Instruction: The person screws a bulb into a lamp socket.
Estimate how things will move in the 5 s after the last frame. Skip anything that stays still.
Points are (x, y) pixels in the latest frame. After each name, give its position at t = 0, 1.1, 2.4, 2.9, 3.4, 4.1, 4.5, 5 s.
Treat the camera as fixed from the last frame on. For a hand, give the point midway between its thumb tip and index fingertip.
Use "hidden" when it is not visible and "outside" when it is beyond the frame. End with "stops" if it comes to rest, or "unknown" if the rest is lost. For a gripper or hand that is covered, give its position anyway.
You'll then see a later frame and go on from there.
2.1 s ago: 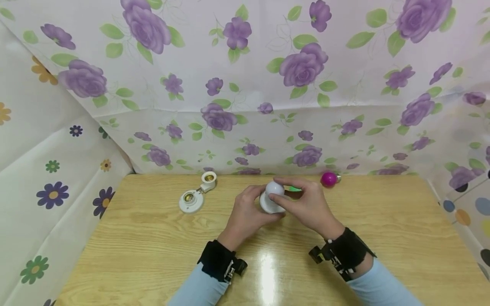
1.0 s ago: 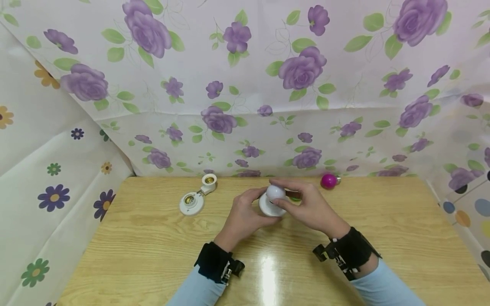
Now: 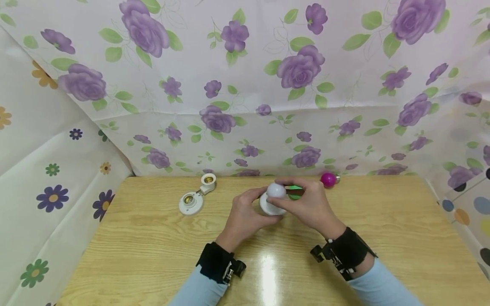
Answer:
white light bulb: (276, 191) (275, 194) (274, 192) (270, 189) (259, 182) (266, 184) (274, 188) (277, 191)
round white lamp socket: (271, 205) (270, 207) (271, 205) (267, 201) (262, 194) (267, 197) (270, 200) (274, 203)
left hand: (273, 200) (272, 201) (271, 201) (267, 197) (259, 193) (264, 196) stops
right hand: (271, 190) (269, 193) (268, 192) (272, 190) (277, 190) (271, 197) (269, 200) (273, 203)

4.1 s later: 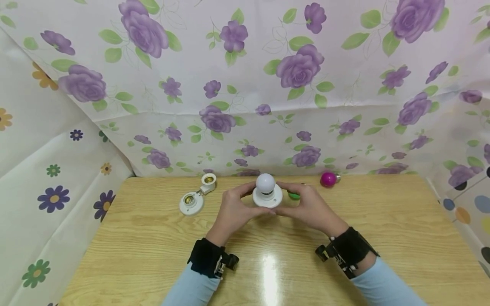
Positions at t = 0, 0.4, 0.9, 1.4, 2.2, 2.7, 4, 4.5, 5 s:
white light bulb: (266, 184) (273, 188) (277, 191) (311, 184) (378, 173) (375, 174) (378, 182) stops
round white lamp socket: (267, 196) (270, 200) (273, 203) (306, 195) (369, 184) (369, 186) (370, 192) stops
left hand: (264, 196) (266, 199) (266, 199) (242, 184) (237, 188) (237, 190) (233, 188) (209, 182) (192, 194)
right hand: (271, 197) (269, 200) (273, 202) (305, 195) (368, 187) (367, 188) (370, 186) (340, 180) (308, 199)

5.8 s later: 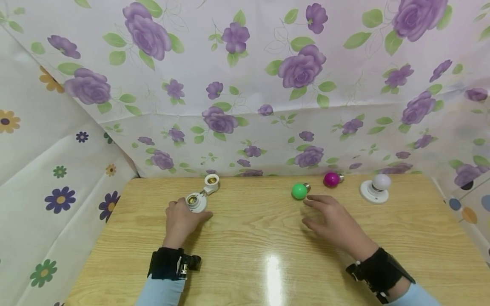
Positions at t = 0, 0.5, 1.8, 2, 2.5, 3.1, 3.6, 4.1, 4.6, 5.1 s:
round white lamp socket: (196, 202) (196, 202) (239, 187) (251, 190) (266, 199) stops
magenta light bulb: (332, 179) (332, 179) (332, 179) (332, 179) (332, 179) (327, 181) (328, 183) (330, 188) (328, 180) (307, 177)
left hand: (197, 207) (197, 206) (239, 187) (250, 189) (264, 200) stops
right hand: (300, 210) (299, 211) (301, 201) (303, 198) (317, 189) (319, 181) (321, 181) (322, 186) (320, 181) (298, 177)

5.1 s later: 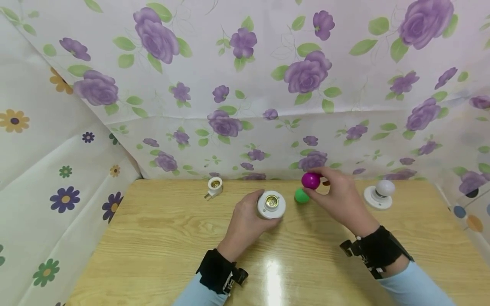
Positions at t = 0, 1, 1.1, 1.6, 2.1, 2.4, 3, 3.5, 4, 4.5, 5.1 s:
magenta light bulb: (311, 181) (283, 191) (282, 191) (280, 196) (281, 197) (280, 196) stops
right hand: (302, 180) (277, 192) (277, 193) (274, 197) (274, 197) (275, 195) (274, 195) (273, 195) (278, 189) stops

